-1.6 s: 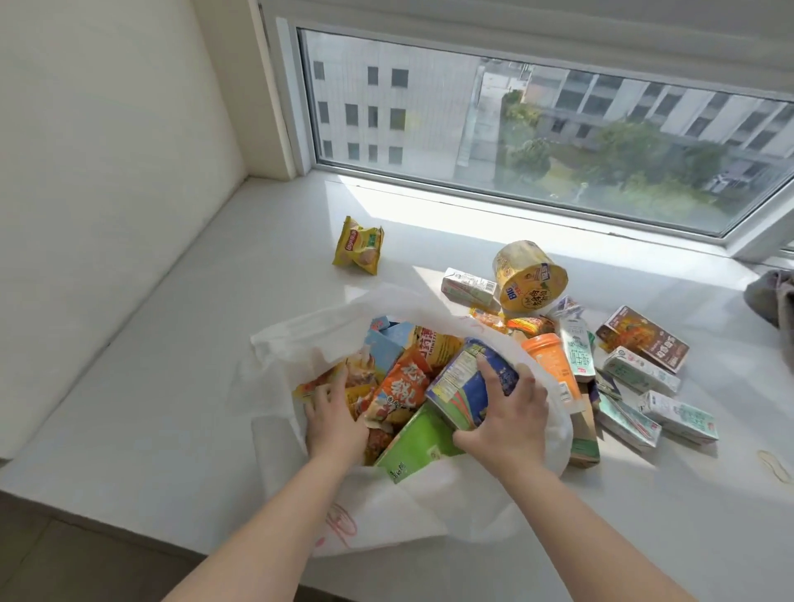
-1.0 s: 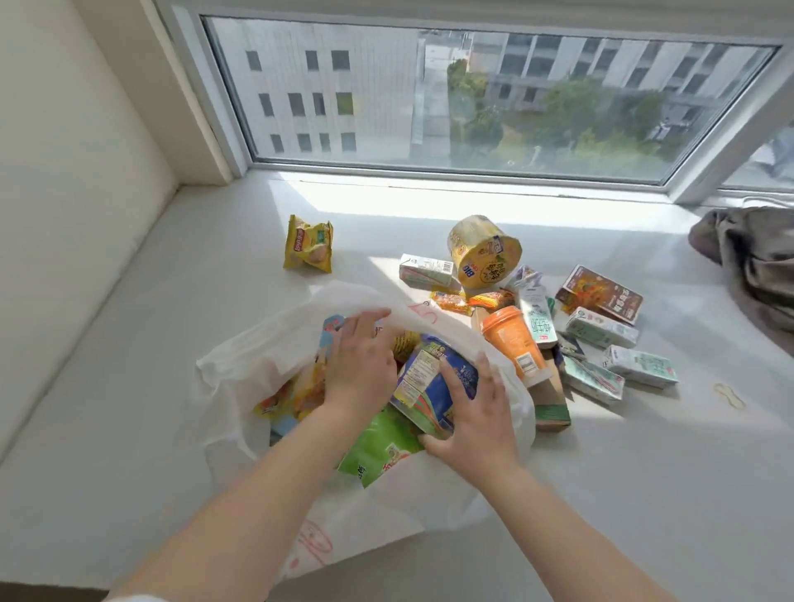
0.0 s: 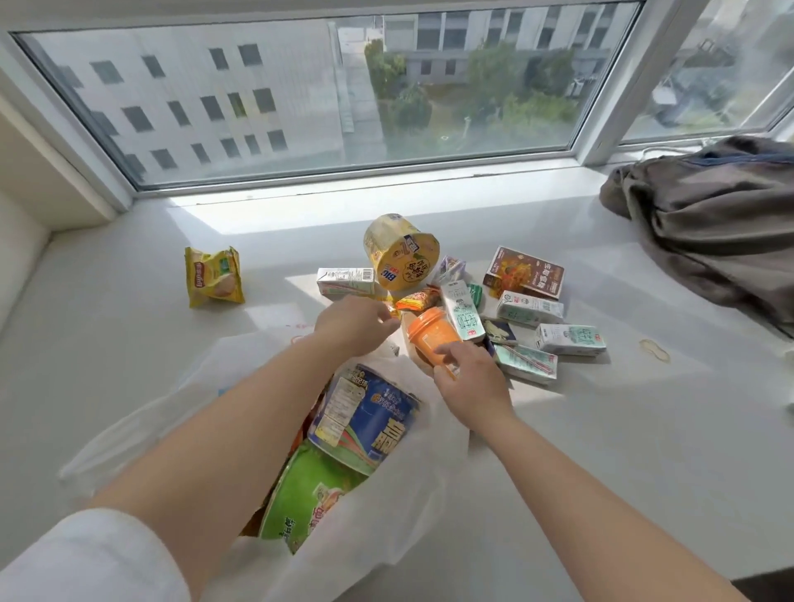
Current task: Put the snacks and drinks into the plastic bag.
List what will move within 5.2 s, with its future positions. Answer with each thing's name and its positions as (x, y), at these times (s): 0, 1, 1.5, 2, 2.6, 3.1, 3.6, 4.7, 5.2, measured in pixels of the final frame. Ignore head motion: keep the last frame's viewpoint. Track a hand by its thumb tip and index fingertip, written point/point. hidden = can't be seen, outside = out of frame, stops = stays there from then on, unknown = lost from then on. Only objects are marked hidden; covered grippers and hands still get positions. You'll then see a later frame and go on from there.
orange drink cup: (434, 338) (434, 336) (442, 351) (459, 338) (405, 293) (408, 289) (409, 272) (347, 404) (321, 446)
white and mint milk carton: hidden hidden (383, 323) (387, 314) (359, 315) (374, 311) (371, 290) (239, 496) (241, 398)
left hand: (399, 312)/(391, 313) (375, 335)/(340, 316) (386, 319)/(372, 315) (383, 286)/(392, 301) (365, 291)/(362, 314) (383, 291)/(365, 301) (381, 274)/(380, 282) (268, 459)/(254, 449) (266, 369)/(227, 336)
right hand: (438, 362)/(434, 347) (415, 341)/(446, 304) (423, 346)/(454, 326) (440, 330)/(462, 318) (390, 277)/(409, 289) (390, 267)/(407, 289) (399, 251)/(402, 269) (323, 401)/(338, 369) (293, 444)/(318, 406)

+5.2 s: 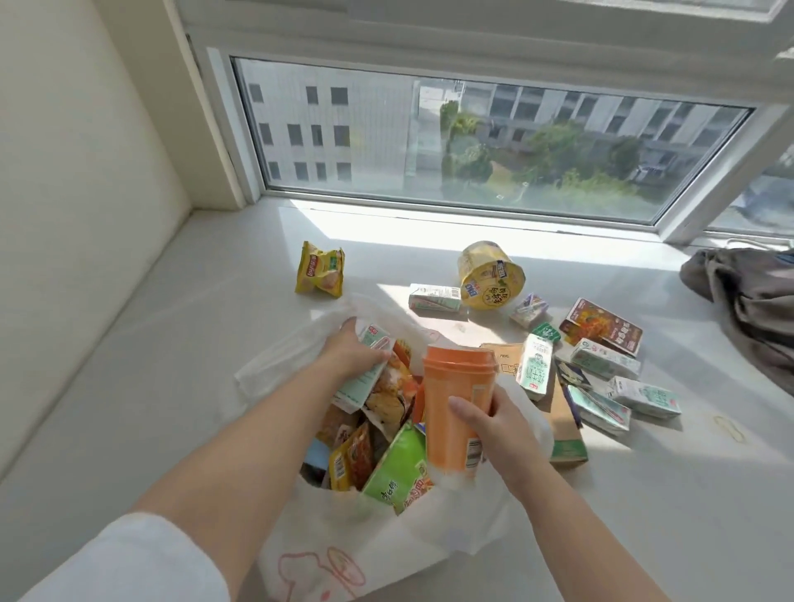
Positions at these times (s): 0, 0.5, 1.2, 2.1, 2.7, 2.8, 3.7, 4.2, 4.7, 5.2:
orange drink cup: (455, 413) (371, 384) (384, 364) (400, 382) stops
white and mint milk carton: (361, 369) (336, 346) (333, 355) (335, 387) (335, 387) (335, 387) hidden hidden hidden hidden
white and mint milk carton: (535, 365) (535, 365) (535, 365) (535, 365) (534, 356) (529, 357) (552, 327) (557, 334) (550, 336) (563, 350)
dark blue snack packet with gold edges: (573, 375) (573, 375) (573, 375) (573, 375) (573, 375) (566, 371) (597, 356) (590, 337) (592, 337) (642, 347)
small amber snack packet: (587, 325) (587, 325) (587, 325) (587, 325) (587, 325) (587, 325) (587, 325) (608, 324) (630, 322) (653, 320)
left hand: (390, 348)/(357, 315) (353, 343)/(336, 337) (338, 365)/(317, 338) (573, 356)/(572, 342) (546, 369)/(524, 342) (540, 372)/(513, 338) (569, 337)/(550, 327) (578, 329)/(545, 324) (568, 340)/(540, 328) (581, 345)/(550, 338)
right hand: (443, 401)/(451, 382) (349, 404)/(385, 361) (376, 378)/(404, 336) (609, 409)/(600, 397) (567, 404)/(571, 367) (567, 403)/(560, 366) (606, 349)/(608, 354) (603, 327)/(606, 300) (598, 329)/(601, 329) (650, 343)/(655, 339)

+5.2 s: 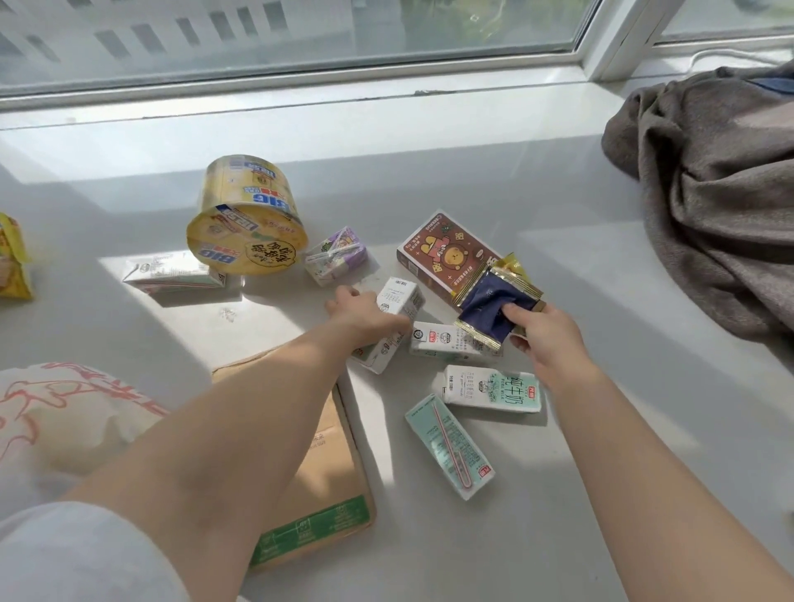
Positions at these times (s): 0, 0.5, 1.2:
white and mint milk carton: (387, 323) (356, 326) (298, 352)
dark blue snack packet with gold edges: (496, 307) (422, 300) (364, 381)
left hand: (405, 317)/(373, 302) (361, 308)/(374, 323) (305, 331)/(322, 340)
right hand: (501, 307)/(506, 301) (424, 302)/(426, 299) (358, 371)/(365, 355)

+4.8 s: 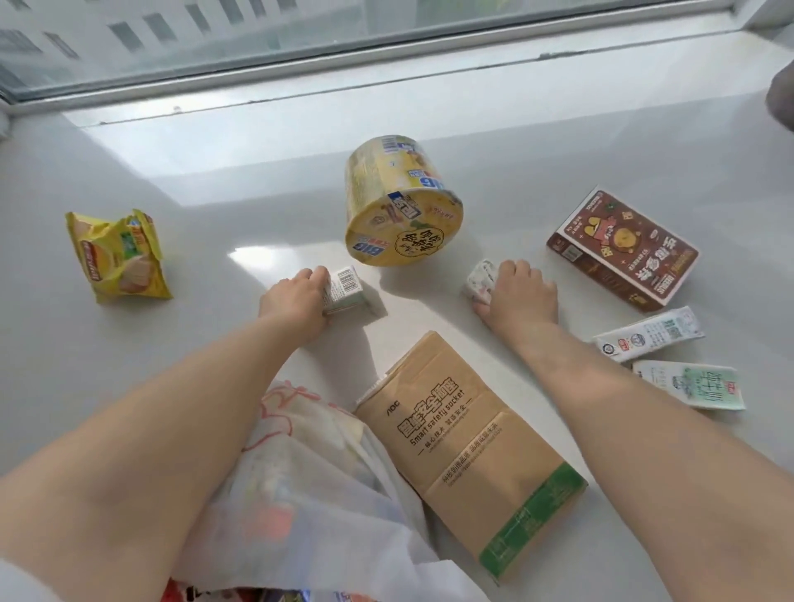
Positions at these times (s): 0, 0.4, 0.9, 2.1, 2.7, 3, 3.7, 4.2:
white and mint milk carton: (333, 292) (390, 297) (584, 468) outside outside hidden hidden hidden
white and mint milk carton: (644, 446) (644, 446) (644, 446) (644, 446) (644, 446) (644, 446) (590, 416) (650, 464)
white and mint milk carton: (690, 385) (690, 385) (690, 385) (690, 385) (690, 385) (690, 385) (644, 387) (706, 452)
purple and white drink carton: (490, 281) (518, 336) (612, 516) outside outside stops
left hand: (325, 308)/(318, 285) (379, 324)/(363, 293) (586, 503)/(528, 439) outside (641, 540)/(621, 468) (667, 479)/(602, 447) (627, 438)/(565, 417) (711, 499)/(676, 465)
right hand: (472, 293)/(505, 269) (502, 344)/(547, 328) (605, 543)/(645, 553) outside (737, 535)/(718, 479) (761, 450)/(734, 404) (661, 418)/(676, 373) (725, 485)/(681, 456)

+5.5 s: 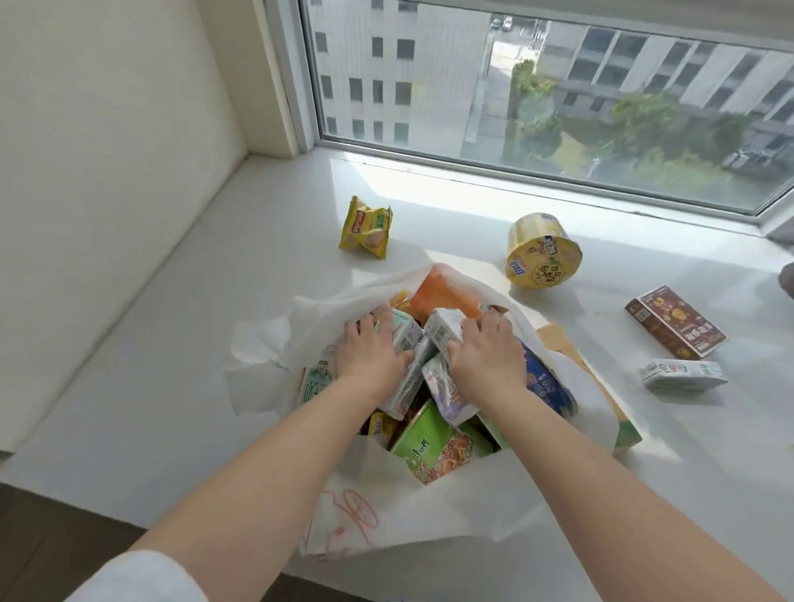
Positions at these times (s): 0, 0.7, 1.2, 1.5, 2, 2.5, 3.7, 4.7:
white and mint milk carton: (395, 335) (377, 339) stops
white and mint milk carton: (449, 330) (481, 336) stops
yellow snack bag: (366, 227) (366, 227) (370, 226) (404, 251) (445, 272) (435, 272) (452, 286) hidden
yellow instant noodle bowl: (542, 251) (542, 251) (542, 251) (542, 251) (553, 248) (565, 264) (601, 307) (473, 329)
left hand: (412, 344)/(382, 297) (409, 241)/(397, 229) (400, 231)/(379, 200) (429, 261)/(417, 246) (457, 283)/(456, 261) (437, 275)/(441, 262) (461, 316)/(460, 267) (462, 423)/(420, 334)
right hand: (453, 333)/(467, 320) (479, 257)/(484, 250) (469, 256)/(469, 250) (470, 266)/(469, 260) (518, 252)/(529, 217) (543, 270)/(548, 234) (643, 306)/(617, 315) (512, 371)/(566, 311)

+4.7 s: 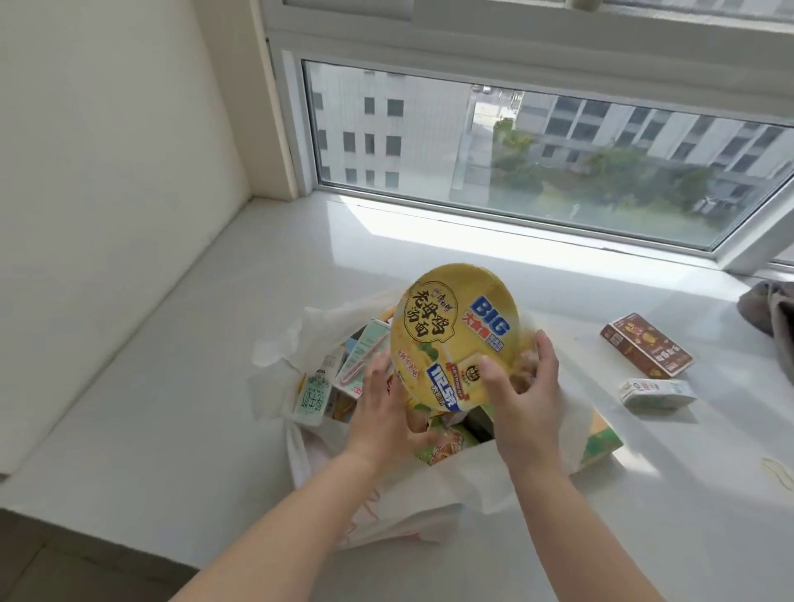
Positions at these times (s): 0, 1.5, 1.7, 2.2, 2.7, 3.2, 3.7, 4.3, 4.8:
white plastic bag: (416, 434) (425, 423) (423, 422) (418, 417) (432, 370) (443, 385) (429, 387) (439, 367) (439, 367)
yellow instant noodle bowl: (457, 340) (399, 393) (399, 393) (399, 393) (399, 393) (399, 393) hidden hidden hidden
brown cardboard box with green stripe: (595, 437) (595, 437) (595, 437) (595, 437) (595, 437) (595, 437) (595, 437) (595, 437) (559, 388)
left hand: (450, 429)/(410, 348) (418, 288)/(419, 310) (419, 291)/(421, 313) (418, 289)/(417, 306) (335, 202)/(347, 209) (333, 191)/(342, 205) (519, 287)/(531, 243) (634, 373)/(616, 356) (580, 388)/(529, 361)
right hand: (486, 363)/(533, 319) (414, 374)/(419, 331) (534, 384)/(573, 367) (562, 412)/(557, 433) (605, 245)/(582, 260) (590, 279)/(604, 299) (599, 378)/(593, 393) (699, 422)/(689, 422) (659, 398)/(640, 373)

